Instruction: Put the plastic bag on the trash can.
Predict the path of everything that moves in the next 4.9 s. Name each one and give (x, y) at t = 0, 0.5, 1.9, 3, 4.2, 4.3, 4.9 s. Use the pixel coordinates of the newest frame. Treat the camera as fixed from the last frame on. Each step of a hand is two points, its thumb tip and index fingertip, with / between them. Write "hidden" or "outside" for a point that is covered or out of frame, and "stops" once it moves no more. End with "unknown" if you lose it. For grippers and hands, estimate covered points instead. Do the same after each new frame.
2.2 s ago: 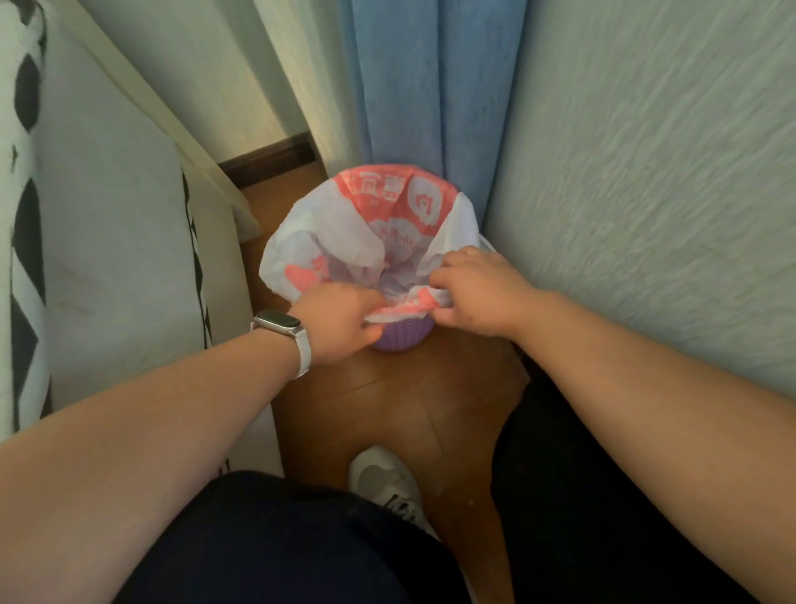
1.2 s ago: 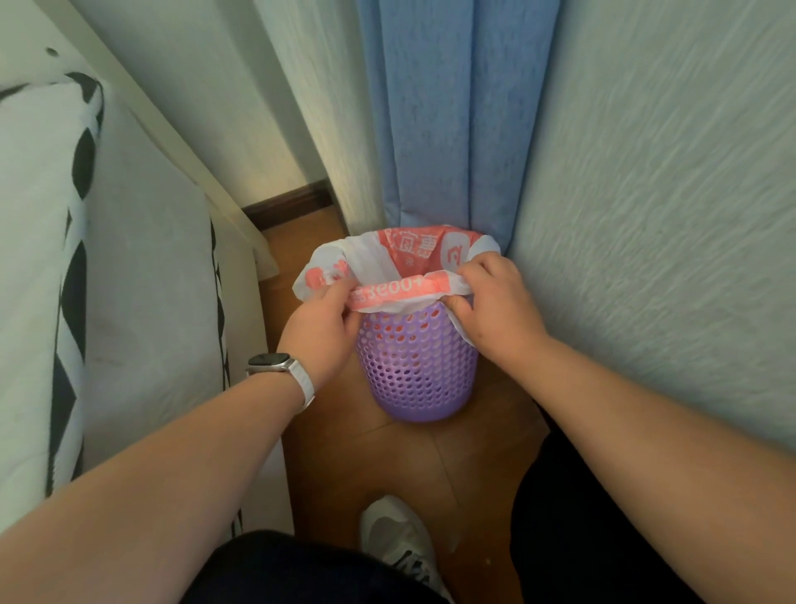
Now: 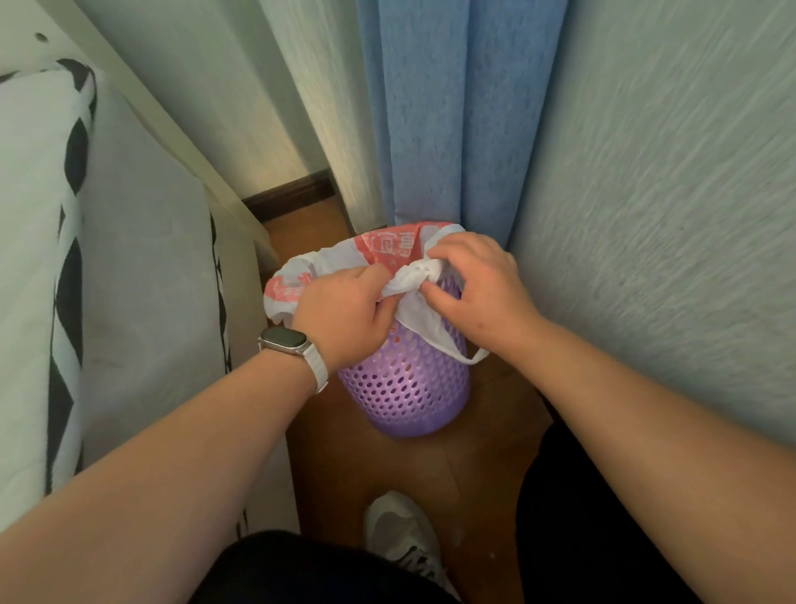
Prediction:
purple perforated trash can: (400, 359) (384, 366) (374, 345) (392, 315) (378, 308) (380, 299) (388, 310)
white and red plastic bag: (392, 264) (402, 228) (394, 178) (406, 165) (387, 184) (386, 180) (400, 165)
left hand: (400, 288)/(384, 294) (393, 226)/(365, 240) (385, 188)/(366, 154) (397, 180)/(390, 139) (353, 175)/(361, 175) (339, 168)/(351, 170) (388, 160)/(391, 144)
right hand: (422, 282)/(429, 257) (422, 222)/(438, 226) (418, 190)/(450, 183) (423, 169)/(456, 153) (417, 182)/(436, 154) (432, 179)/(448, 142) (424, 164)/(444, 157)

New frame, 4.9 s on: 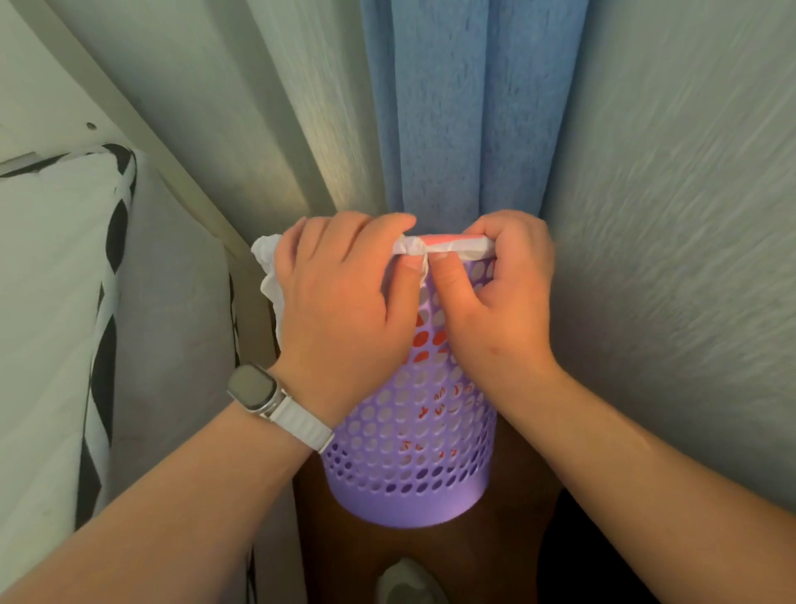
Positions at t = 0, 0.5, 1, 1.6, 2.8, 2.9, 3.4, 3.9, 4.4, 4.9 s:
purple perforated trash can: (410, 386) (409, 368) (419, 393) (402, 373) (425, 378) (419, 379) (429, 382) (407, 373) (421, 388) (428, 397)
white and red plastic bag: (420, 249) (410, 243) (428, 255) (406, 246) (417, 236) (411, 235) (421, 242) (411, 246) (425, 246) (422, 257)
left hand: (411, 247)/(412, 230) (368, 242)/(369, 249) (410, 256)/(417, 244) (359, 252)/(373, 246) (358, 246)/(369, 250) (351, 240)/(361, 248) (404, 262)/(398, 226) (360, 238)/(365, 239) (409, 249)/(409, 230) (384, 252)/(383, 259)
right hand: (444, 248)/(461, 239) (465, 249)/(473, 221) (437, 258)/(455, 238) (456, 268)/(449, 270) (462, 238)/(480, 216) (459, 235)/(473, 213) (466, 234)/(481, 223) (461, 239)/(473, 208) (449, 241)/(470, 234) (469, 254)/(479, 244)

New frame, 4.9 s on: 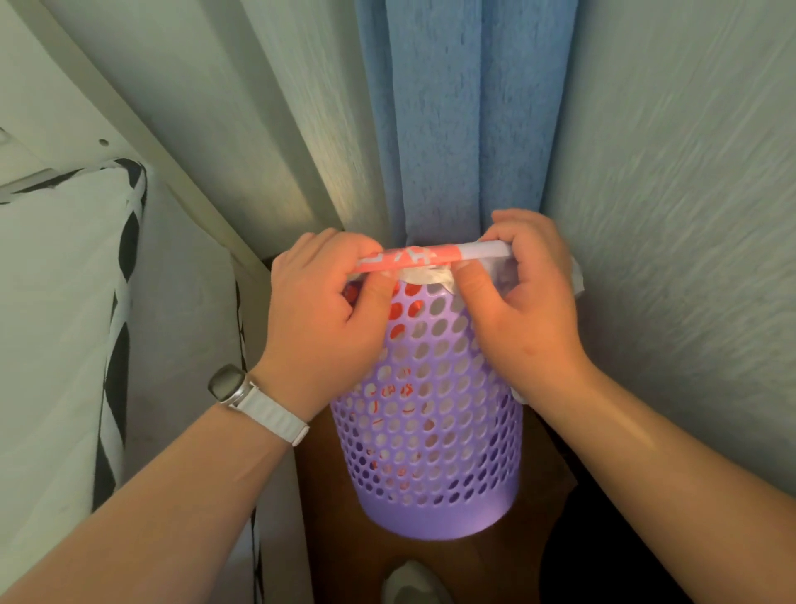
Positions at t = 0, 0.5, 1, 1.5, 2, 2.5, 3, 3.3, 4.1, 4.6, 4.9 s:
purple perforated trash can: (425, 396) (416, 396) (417, 393) (402, 394) (424, 399) (396, 393) (424, 397) (406, 394) (425, 399) (406, 386) (421, 395)
white and red plastic bag: (418, 262) (419, 269) (425, 270) (417, 277) (434, 276) (412, 278) (428, 275) (415, 267) (429, 265) (413, 277) (424, 279)
left hand: (381, 257)/(380, 264) (395, 257)/(394, 267) (391, 263)/(399, 240) (386, 259)/(383, 264) (411, 277)/(423, 234) (380, 265)/(383, 264) (397, 266)/(402, 244) (400, 264)/(400, 263) (420, 271)/(422, 244) (377, 258)/(383, 263) (387, 259)/(398, 262)
right hand: (463, 258)/(474, 247) (440, 267)/(453, 244) (456, 255)/(474, 247) (445, 268)/(458, 244) (472, 255)/(486, 242) (440, 277)/(451, 241) (460, 258)/(471, 255) (426, 268)/(438, 254) (443, 259)/(468, 257) (446, 264)/(460, 228) (456, 257)/(472, 258)

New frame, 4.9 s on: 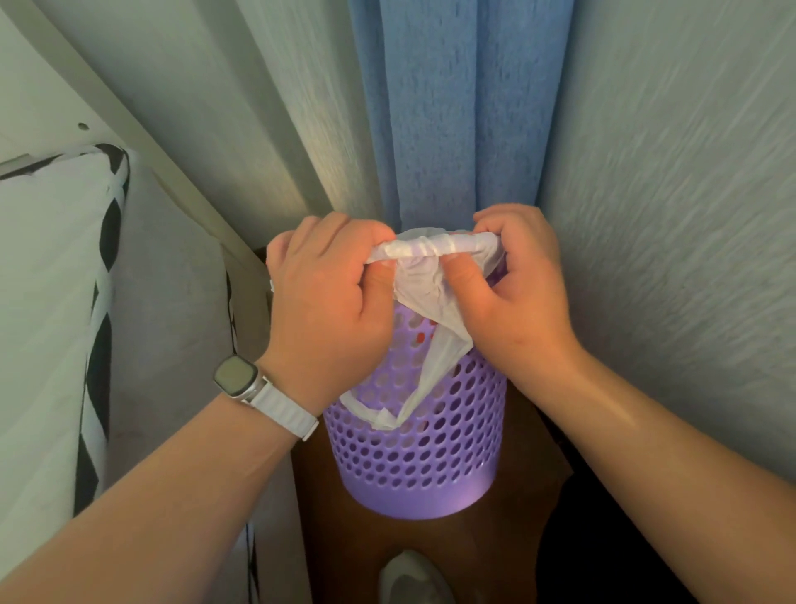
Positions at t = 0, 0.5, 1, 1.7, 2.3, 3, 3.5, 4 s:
purple perforated trash can: (415, 386) (414, 387) (418, 374) (408, 376) (398, 390) (398, 379) (429, 381) (409, 379)
white and red plastic bag: (418, 266) (414, 263) (414, 257) (412, 255) (406, 258) (401, 247) (421, 236) (416, 246)
left hand: (379, 245)/(391, 248) (392, 251)/(396, 251) (376, 243)/(382, 248) (394, 249)/(400, 245) (413, 259)/(392, 260) (391, 246)/(366, 252) (386, 242)/(376, 233) (374, 248)/(380, 250)
right hand: (452, 243)/(468, 244) (434, 255)/(456, 236) (444, 248)/(462, 217) (438, 259)/(446, 230) (427, 257)/(438, 252) (449, 253)/(446, 229) (470, 233)/(474, 233) (430, 256)/(443, 227)

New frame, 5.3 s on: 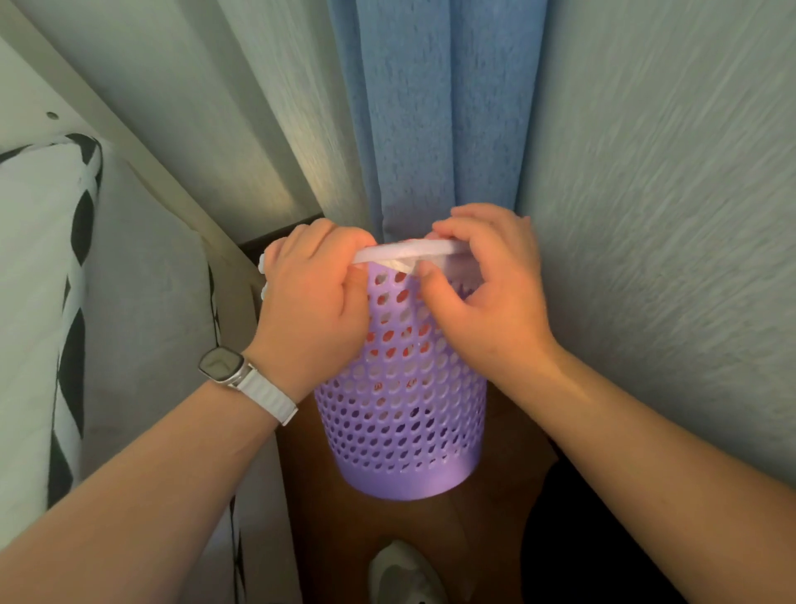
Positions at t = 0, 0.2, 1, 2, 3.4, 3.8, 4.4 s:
purple perforated trash can: (400, 374) (404, 370) (399, 379) (415, 383) (418, 384) (398, 371) (423, 381)
white and red plastic bag: (400, 253) (401, 248) (408, 241) (419, 245) (422, 252) (400, 259) (415, 261)
left hand: (356, 258)/(369, 250) (349, 253)/(362, 248) (397, 249)/(394, 231) (405, 256)/(399, 231) (402, 265)/(408, 219) (363, 257)/(370, 250) (396, 273)/(393, 244)
right hand: (423, 261)/(432, 229) (433, 249)/(441, 220) (423, 245)/(440, 236) (430, 243)/(451, 240) (432, 249)/(448, 245) (441, 248)/(441, 215) (437, 253)/(455, 246)

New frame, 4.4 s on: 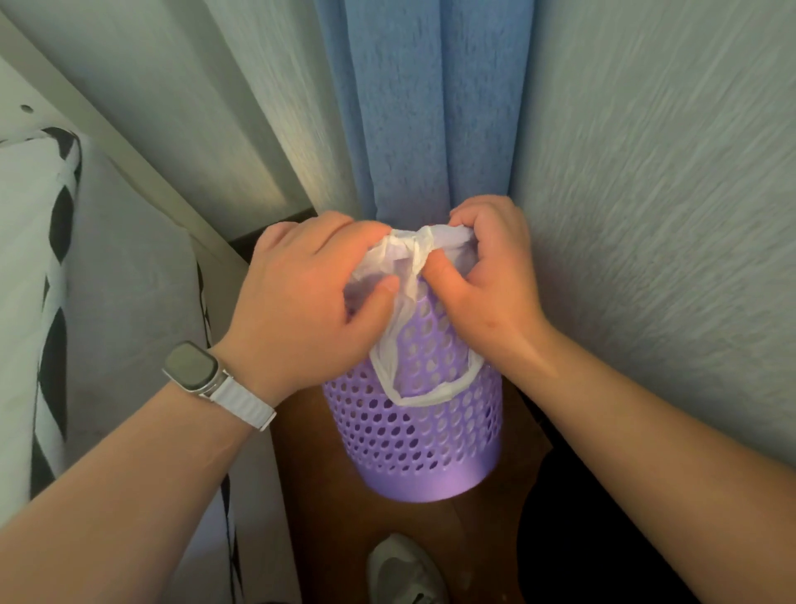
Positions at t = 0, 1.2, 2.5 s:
purple perforated trash can: (415, 374) (376, 358) (373, 357)
white and red plastic bag: (405, 253) (374, 259) (358, 314)
left hand: (386, 265)/(382, 235) (343, 253)/(331, 258) (369, 389)/(365, 366)
right hand: (427, 243)/(445, 236) (420, 256)/(417, 249) (404, 388)/(397, 369)

